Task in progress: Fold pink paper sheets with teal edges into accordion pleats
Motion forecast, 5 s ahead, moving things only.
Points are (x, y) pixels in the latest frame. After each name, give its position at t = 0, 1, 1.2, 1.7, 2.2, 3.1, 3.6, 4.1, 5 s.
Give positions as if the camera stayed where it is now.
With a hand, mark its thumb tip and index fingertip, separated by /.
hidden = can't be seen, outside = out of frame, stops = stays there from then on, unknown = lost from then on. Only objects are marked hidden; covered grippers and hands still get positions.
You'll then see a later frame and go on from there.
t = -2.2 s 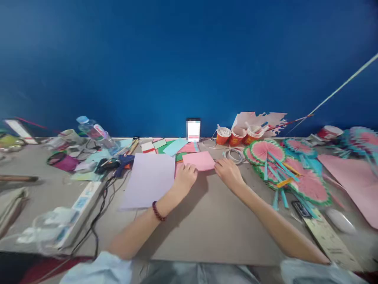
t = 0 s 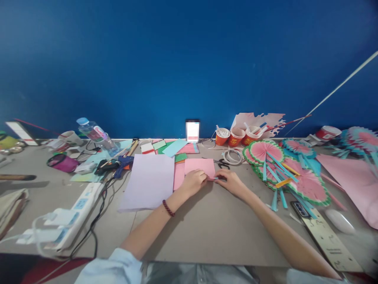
pink paper sheet with teal edges: (200, 168) (214, 176) (213, 176) (211, 181) (211, 183) (212, 185) (212, 186) (213, 188) (212, 193)
left hand: (207, 179)/(206, 181) (209, 163)/(215, 160) (213, 166)/(216, 161) (214, 166)/(217, 165) (213, 166)/(216, 165) (211, 165)/(215, 164) (211, 166)/(214, 167) (211, 167)/(214, 168) (212, 167)/(216, 165)
right hand: (215, 179)/(214, 179) (217, 159)/(213, 152) (217, 161)/(212, 156) (216, 162)/(215, 157) (216, 161)/(216, 158) (213, 162)/(213, 161) (213, 165)/(212, 160) (213, 164)/(213, 163) (214, 162)/(215, 162)

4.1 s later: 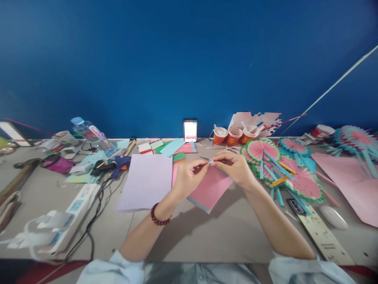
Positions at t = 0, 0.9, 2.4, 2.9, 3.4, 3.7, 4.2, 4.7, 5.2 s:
left hand: (208, 166)/(212, 166) (210, 166)/(214, 164) (207, 166)/(203, 177) (204, 168)/(203, 179) (207, 167)/(208, 172) (207, 167)/(206, 172) (206, 167)/(204, 176) (206, 168)/(209, 169) (205, 168)/(206, 172)

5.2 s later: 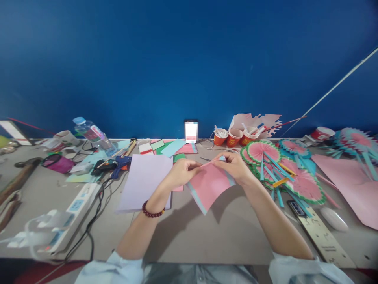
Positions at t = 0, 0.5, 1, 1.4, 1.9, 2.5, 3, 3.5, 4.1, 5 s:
left hand: (205, 169)/(206, 172) (202, 169)/(205, 175) (203, 170)/(210, 173) (205, 171)/(210, 174) (201, 168)/(203, 170) (199, 169)/(203, 172) (208, 170)/(209, 171) (204, 167)/(204, 168) (203, 167)/(204, 169) (202, 164)/(203, 156)
right hand: (212, 162)/(213, 164) (212, 163)/(210, 155) (212, 165)/(212, 169) (211, 168)/(210, 170) (213, 164)/(213, 167) (212, 165)/(211, 168) (211, 166)/(209, 170) (212, 166)/(209, 169) stops

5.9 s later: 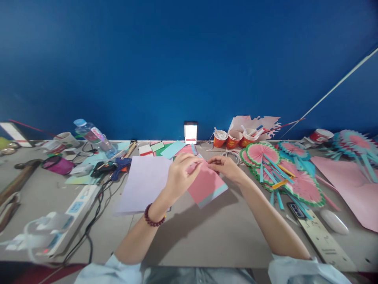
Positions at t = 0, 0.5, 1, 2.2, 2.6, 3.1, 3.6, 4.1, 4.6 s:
pink paper sheet with teal edges: (204, 181) (197, 160) (201, 157) (197, 165) (197, 166) (197, 165) (200, 166) (195, 155) (211, 159)
left hand: (200, 164)/(202, 162) (212, 180)/(209, 170) (194, 165)/(198, 168) (190, 173)/(195, 174) (190, 174)/(191, 176) (195, 173)/(193, 175) (197, 172)/(198, 173) (205, 167)/(201, 162) (202, 165)/(206, 159)
right hand: (208, 166)/(207, 164) (210, 160)/(214, 147) (216, 161)/(214, 147) (211, 172)/(208, 174) (211, 171)/(208, 174) (211, 172)/(208, 174) (209, 175)/(209, 177) (206, 164)/(204, 162) (208, 163)/(206, 164)

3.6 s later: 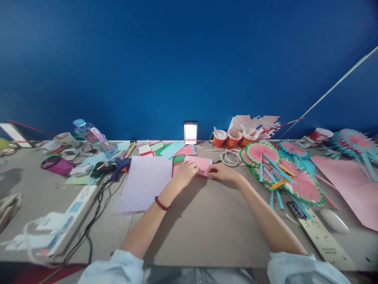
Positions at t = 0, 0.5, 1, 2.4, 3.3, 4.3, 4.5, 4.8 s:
pink paper sheet with teal edges: (199, 166) (195, 155) (210, 158) (200, 162) (198, 170) (203, 174) (204, 177) (205, 181)
left hand: (196, 172)/(197, 173) (204, 167)/(200, 161) (201, 164)/(205, 159) (193, 156)/(188, 155) (198, 157)/(200, 159) (202, 164)/(201, 162) (205, 166)/(205, 164) (208, 170)/(208, 165)
right hand: (208, 175)/(209, 177) (205, 164)/(203, 161) (207, 162)/(206, 164) (212, 159)/(208, 160) (204, 167)/(198, 164) (207, 165)/(206, 166) (208, 165)/(208, 165) (209, 165)/(208, 161)

